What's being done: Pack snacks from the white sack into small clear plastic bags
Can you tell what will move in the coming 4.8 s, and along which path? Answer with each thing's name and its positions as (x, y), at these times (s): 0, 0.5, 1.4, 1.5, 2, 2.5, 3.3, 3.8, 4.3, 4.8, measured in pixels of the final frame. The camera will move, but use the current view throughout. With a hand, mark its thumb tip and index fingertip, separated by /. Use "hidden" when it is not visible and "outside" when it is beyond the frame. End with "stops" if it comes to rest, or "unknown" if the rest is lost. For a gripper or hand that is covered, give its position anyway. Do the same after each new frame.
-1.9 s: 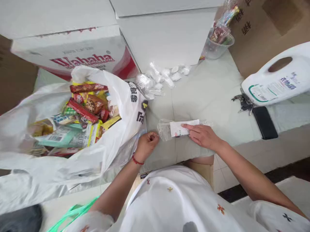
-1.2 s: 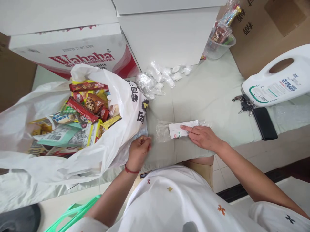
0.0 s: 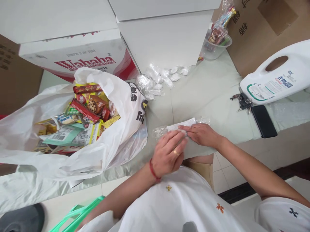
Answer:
snack packet wrapped in clear plastic: (181, 127) (188, 126) (191, 125) (191, 125) (192, 125) (192, 125) (192, 125) (192, 125) (190, 126) (186, 124)
left hand: (179, 149)/(190, 141) (190, 133)/(194, 122) (188, 133)/(195, 126) (188, 133)/(196, 126) (189, 133)/(195, 125) (189, 133)/(195, 125) (188, 134)/(195, 126) (189, 134)/(196, 126) (188, 134)/(196, 126) (182, 137)/(190, 129)
right hand: (189, 133)/(188, 136) (209, 129)/(210, 132) (219, 109)/(219, 110) (218, 107)/(216, 108) (205, 116)/(205, 112) (207, 122)/(204, 114) (211, 115)/(210, 113) (201, 121)/(200, 109) (200, 118)/(204, 120) (181, 133)/(178, 122)

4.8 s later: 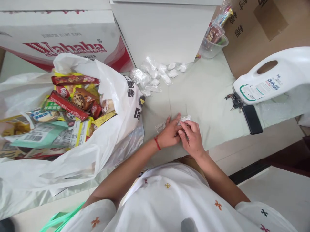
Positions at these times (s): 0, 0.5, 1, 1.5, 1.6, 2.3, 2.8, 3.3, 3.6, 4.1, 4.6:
snack packet wrapped in clear plastic: (184, 122) (182, 126) (178, 128) (182, 125) (182, 124) (182, 121) (178, 123) (174, 129) (173, 126) (182, 133) (184, 138)
left hand: (180, 135)/(188, 127) (181, 127)/(185, 120) (162, 138)/(159, 137) (173, 129)/(175, 133) (177, 130)/(179, 133) (181, 130)/(181, 120) (175, 121)/(177, 122) (167, 117)/(169, 119) (167, 121)/(166, 121) (182, 138)/(181, 134) (190, 137)/(186, 133)
right hand: (180, 131)/(177, 120) (181, 138)/(176, 127) (182, 140)/(178, 128) (184, 139)/(177, 129) (184, 139)/(176, 129) (188, 147)/(187, 128) (178, 127)/(179, 128) (176, 136)/(176, 132) (183, 134)/(181, 127) (192, 131)/(188, 128) (189, 123)/(186, 125)

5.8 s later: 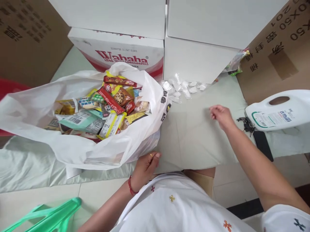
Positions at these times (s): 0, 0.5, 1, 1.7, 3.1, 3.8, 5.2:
small clear plastic bag: hidden (182, 79) (187, 129) (191, 128) (188, 133) (193, 129) (170, 141)
left hand: (159, 154)/(161, 161) (160, 152)/(163, 152) (177, 136)/(181, 132) (180, 125)/(178, 127) (176, 127)/(174, 132) (179, 123)/(175, 128) (178, 123)/(175, 124)
right hand: (210, 109)/(211, 109) (179, 78)/(183, 76) (192, 124)/(194, 124) (202, 128)/(203, 130) (193, 123)/(194, 128) (215, 120)/(215, 123) (197, 127)/(188, 127)

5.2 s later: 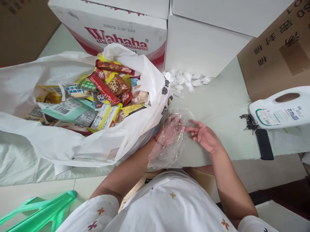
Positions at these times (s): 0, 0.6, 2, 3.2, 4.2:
small clear plastic bag: (170, 137) (198, 128) (194, 126) (199, 124) (195, 134)
left hand: (180, 118)/(176, 119) (180, 117)/(174, 122) (186, 135)/(186, 137) (183, 123)/(184, 113) (188, 127)/(187, 117)
right hand: (201, 122)/(190, 122) (222, 119)/(224, 121) (211, 112)/(213, 115) (181, 147)/(180, 147) (195, 141)/(190, 130)

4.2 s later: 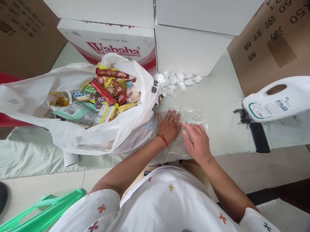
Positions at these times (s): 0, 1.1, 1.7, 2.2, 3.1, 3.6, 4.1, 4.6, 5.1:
small clear plastic bag: (186, 129) (185, 125) (191, 128) (198, 127) (201, 111) (200, 111) (192, 116) (203, 119) (204, 119)
left hand: (181, 124)/(181, 114) (173, 120)/(170, 109) (171, 119)/(172, 111) unknown
right hand: (184, 134)/(180, 125) (181, 148)/(175, 139) (188, 129)/(182, 130) (186, 132)/(180, 123) (182, 132)/(187, 121) (185, 137)/(183, 130) (205, 123)/(199, 118) (189, 131)/(188, 121) (187, 135)/(189, 122)

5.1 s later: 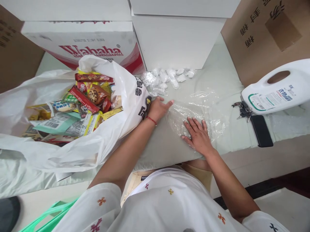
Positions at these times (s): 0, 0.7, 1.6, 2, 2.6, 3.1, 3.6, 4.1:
small clear plastic bag: (200, 117) (199, 117) (197, 119) (197, 119) (197, 120) (195, 119) (192, 122) (188, 124)
left hand: (172, 104)/(166, 103) (172, 104)/(171, 106) (167, 100)/(165, 102) (170, 108)/(167, 107) (169, 106)/(162, 106) (161, 100)/(158, 103) (186, 111)/(187, 112) (184, 121)/(183, 110)
right hand: (183, 136)/(184, 122) (184, 134)/(183, 122) (184, 134)/(184, 122) (185, 134)/(184, 122) (185, 133)/(183, 122) (185, 133)/(184, 122) (175, 142)/(174, 130) (184, 140)/(182, 128)

